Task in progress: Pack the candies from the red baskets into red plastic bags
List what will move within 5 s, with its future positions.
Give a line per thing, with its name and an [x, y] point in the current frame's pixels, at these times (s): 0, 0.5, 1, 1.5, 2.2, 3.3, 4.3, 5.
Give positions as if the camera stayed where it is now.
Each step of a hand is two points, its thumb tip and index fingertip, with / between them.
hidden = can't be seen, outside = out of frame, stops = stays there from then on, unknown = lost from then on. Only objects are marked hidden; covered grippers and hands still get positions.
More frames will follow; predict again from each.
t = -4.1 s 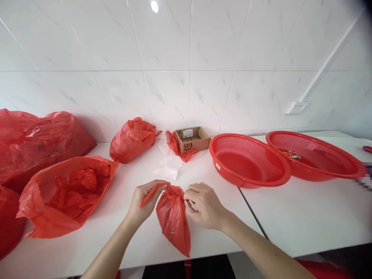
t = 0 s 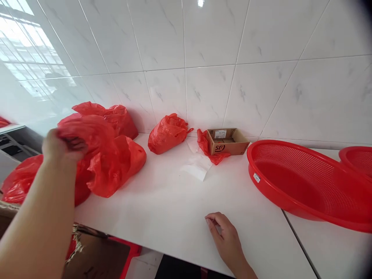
small red plastic bag: [88, 136] [194, 206] [183, 203] [210, 219] [227, 220] [215, 204] [206, 218] [216, 226]
red plastic basket: [357, 163] [357, 163] [357, 163] [357, 163] [357, 163] [357, 163] [292, 154] [318, 196]
red and yellow candy packet: outside outside outside outside outside outside outside [270, 183]
left hand: [58, 128]/[65, 132] [183, 183]/[186, 187] [170, 181]/[171, 187] [184, 189]/[177, 196] [212, 213]/[213, 192] [184, 204]/[188, 198] [173, 206]/[172, 198] unknown
right hand: [209, 219]/[206, 222] [203, 232]/[214, 194] [253, 209]/[246, 205] [235, 220]/[225, 199] [222, 217]/[216, 210] [258, 219]/[239, 190] [280, 179]/[278, 168] [274, 196]/[266, 171]

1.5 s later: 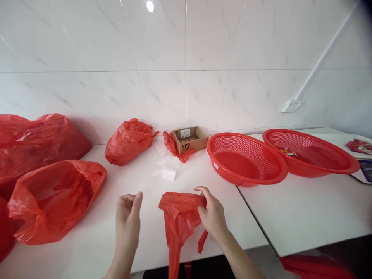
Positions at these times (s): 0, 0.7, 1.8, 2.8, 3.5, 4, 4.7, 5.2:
small red plastic bag: [181, 215] [195, 210] [185, 200] [178, 217] [187, 220] [195, 222] [196, 224] hidden
red plastic basket: [309, 153] [309, 153] [309, 153] [234, 142] [250, 169] stops
red and yellow candy packet: [286, 152] [286, 152] [286, 152] [286, 152] [224, 168] [224, 160] [196, 216] [196, 216]
left hand: [150, 195]/[144, 205] [184, 210]/[182, 189] [155, 211]/[158, 204] [142, 217]/[142, 209] unknown
right hand: [202, 208]/[192, 192] [189, 210]/[183, 205] [220, 200]/[204, 181] [231, 163]/[229, 154] [229, 177]/[222, 160] [222, 168]/[209, 156] [225, 186]/[213, 175] [224, 166]/[223, 162]

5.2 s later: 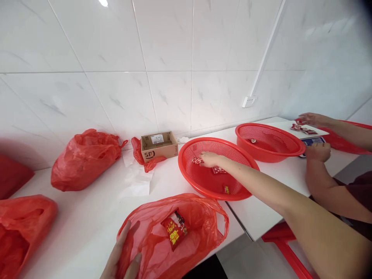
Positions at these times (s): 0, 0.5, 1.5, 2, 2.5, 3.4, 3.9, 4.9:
small red plastic bag: hidden hidden hidden hidden hidden [163, 242] [158, 246] outside
red and white patterned candy packet: [198, 160] [191, 158] [148, 247] [148, 247] [148, 247] [148, 247] [148, 247] hidden
small gold candy: [227, 189] [227, 189] hidden hidden [191, 187] [159, 236] [159, 236] hidden
red candy packet with white print: [219, 170] [219, 170] [219, 170] [216, 170] [182, 186] [156, 252] [156, 252] hidden
small red candy with white label: [225, 166] [225, 166] [225, 166] [225, 166] [225, 166] [204, 168] [148, 263] hidden
right hand: [200, 167]/[199, 163] [187, 171]/[184, 169] [228, 195]/[223, 190] [222, 176]/[216, 169] [182, 198]/[178, 192] [205, 178]/[203, 176] [183, 212]/[173, 207] [184, 154]/[181, 140]

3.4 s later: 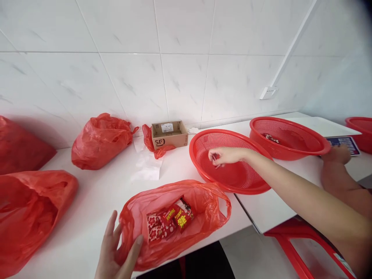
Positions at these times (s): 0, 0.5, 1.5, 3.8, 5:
small red plastic bag: [173, 221] [170, 223] [112, 258] [128, 223] [149, 212]
small red candy with white label: [216, 157] [160, 236] hidden hidden hidden
left hand: [140, 227]/[115, 211] [132, 234]/[111, 215] [9, 189]/outside [87, 178]/[88, 148] [136, 192]/[144, 196]
right hand: [215, 167]/[213, 165] [195, 196]/[184, 191] [209, 135]/[209, 117] [175, 141]/[181, 139] [149, 168]/[140, 165]

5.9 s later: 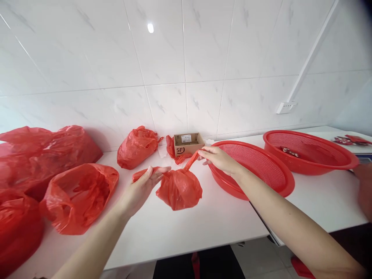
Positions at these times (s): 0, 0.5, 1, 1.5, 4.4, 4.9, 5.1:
small red plastic bag: [179, 189] [182, 211] [185, 195] [174, 206] hidden hidden hidden
red plastic basket: [309, 152] [309, 152] [309, 152] [309, 152] hidden [214, 163] [224, 157]
red plastic basket: [252, 170] [252, 170] [252, 170] [252, 170] [253, 157] [271, 146] [271, 146]
left hand: [153, 168]/[166, 175] [179, 175]/[175, 192] [177, 184]/[177, 186] [174, 183]/[175, 178] [219, 184]/[213, 180] [233, 204]/[235, 203] [202, 217]/[205, 217]
right hand: [197, 151]/[196, 158] [181, 168]/[181, 168] [185, 181]/[180, 175] [179, 180]/[178, 180] unknown

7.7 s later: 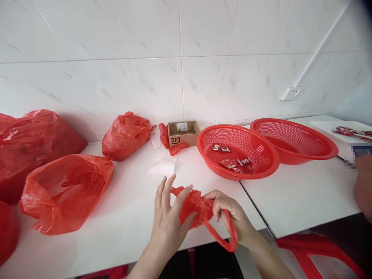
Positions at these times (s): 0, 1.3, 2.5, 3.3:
small red plastic bag: [196, 209] [180, 205] [203, 208] [204, 208]
left hand: [186, 208]/[189, 191] [151, 203]/[146, 200] [171, 208]/[175, 194] [179, 215]/[174, 194]
right hand: [213, 209]/[219, 223] [212, 201]/[197, 190] [213, 185]/[202, 174] [216, 170]/[209, 162]

